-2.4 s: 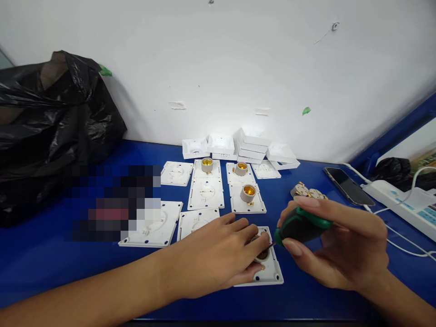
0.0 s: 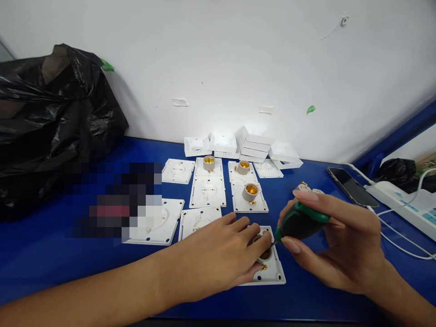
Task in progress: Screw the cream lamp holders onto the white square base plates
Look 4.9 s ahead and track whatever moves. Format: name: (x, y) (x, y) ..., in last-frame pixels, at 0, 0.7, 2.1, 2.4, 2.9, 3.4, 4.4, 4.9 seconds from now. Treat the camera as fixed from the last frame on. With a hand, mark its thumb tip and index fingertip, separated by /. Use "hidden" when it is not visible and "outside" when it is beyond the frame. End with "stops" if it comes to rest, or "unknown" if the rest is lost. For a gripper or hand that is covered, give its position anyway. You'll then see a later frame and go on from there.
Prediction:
right hand: (284, 239)/(299, 196) (284, 240)/(299, 199) (282, 240)/(303, 195) (281, 240)/(300, 197) (281, 241)/(301, 194) (281, 243)/(286, 202) (281, 242)/(286, 198) (283, 243)/(295, 197)

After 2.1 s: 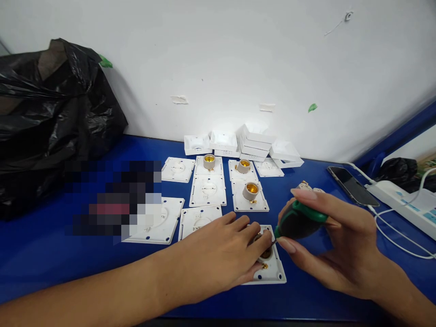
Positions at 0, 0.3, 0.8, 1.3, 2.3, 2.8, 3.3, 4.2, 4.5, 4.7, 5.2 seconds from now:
green and black screwdriver: (295, 223) (295, 222) (293, 221) (296, 229) (296, 230) (296, 230) (297, 230) (296, 229) (297, 228) (298, 224) (304, 224)
right hand: (283, 239)/(306, 194) (283, 240)/(304, 196) (282, 240)/(305, 193) (283, 243)/(289, 201) (282, 242)/(290, 197) (284, 243)/(298, 196) (284, 241)/(299, 196) (284, 241)/(300, 198) (284, 242)/(304, 201) (282, 239)/(301, 194) (287, 235)/(315, 197)

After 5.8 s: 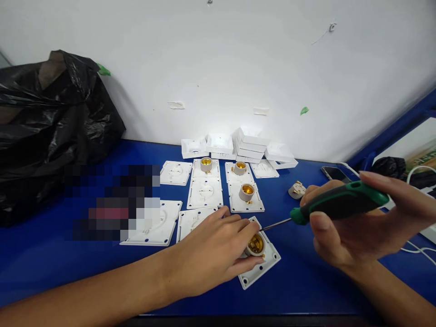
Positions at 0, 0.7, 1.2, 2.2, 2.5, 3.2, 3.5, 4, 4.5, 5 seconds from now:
green and black screwdriver: (327, 205) (283, 212) (284, 208) (278, 211) (269, 218) (263, 218) (262, 218) (259, 214) stops
cream lamp holder with brass socket: (255, 246) (255, 243) (255, 243) (257, 246) (263, 259) (265, 264) stops
white square base plate: (257, 256) (257, 253) (257, 254) (258, 255) (263, 269) (264, 272) stops
left hand: (263, 261)/(256, 242) (259, 253)/(260, 239) (258, 253)/(254, 246) (261, 259)/(256, 248) (264, 275)/(257, 256) (266, 280)/(259, 258) (259, 277)/(259, 256) (259, 270)/(262, 249) (257, 281)/(260, 254) (260, 280)/(257, 257)
right hand: (299, 210)/(376, 177) (270, 219)/(278, 187) (270, 213)/(278, 183) (267, 219)/(267, 186) (261, 226)/(252, 191) (255, 227)/(244, 193) (255, 227)/(243, 192) (251, 222)/(243, 190) stops

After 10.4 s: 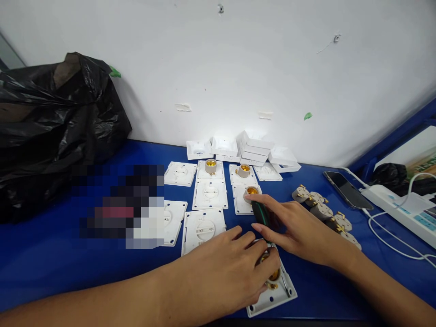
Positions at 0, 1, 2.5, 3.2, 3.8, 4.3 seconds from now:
green and black screwdriver: (263, 220) (249, 226) (278, 192) (301, 190) (280, 212) (299, 217)
cream lamp holder with brass socket: (272, 274) (273, 276) (264, 266) stops
white square base plate: (270, 283) (270, 286) (265, 276) (263, 277) stops
left hand: (264, 293)/(269, 261) (264, 290)/(273, 258) (274, 278)/(266, 258) (272, 283)/(261, 265) (269, 284)/(264, 258) (270, 282)/(262, 266)
right hand: (254, 227)/(245, 198) (254, 231)/(238, 216) (274, 199)/(285, 164) (296, 204)/(316, 158) (273, 242)/(284, 174) (287, 256)/(295, 178)

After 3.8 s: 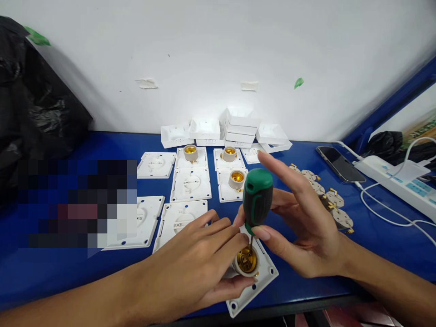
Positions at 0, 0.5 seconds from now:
green and black screwdriver: (257, 203) (279, 209)
left hand: (253, 276)/(248, 249) (254, 275)/(246, 257)
right hand: (252, 238)/(259, 155) (268, 252)/(270, 159)

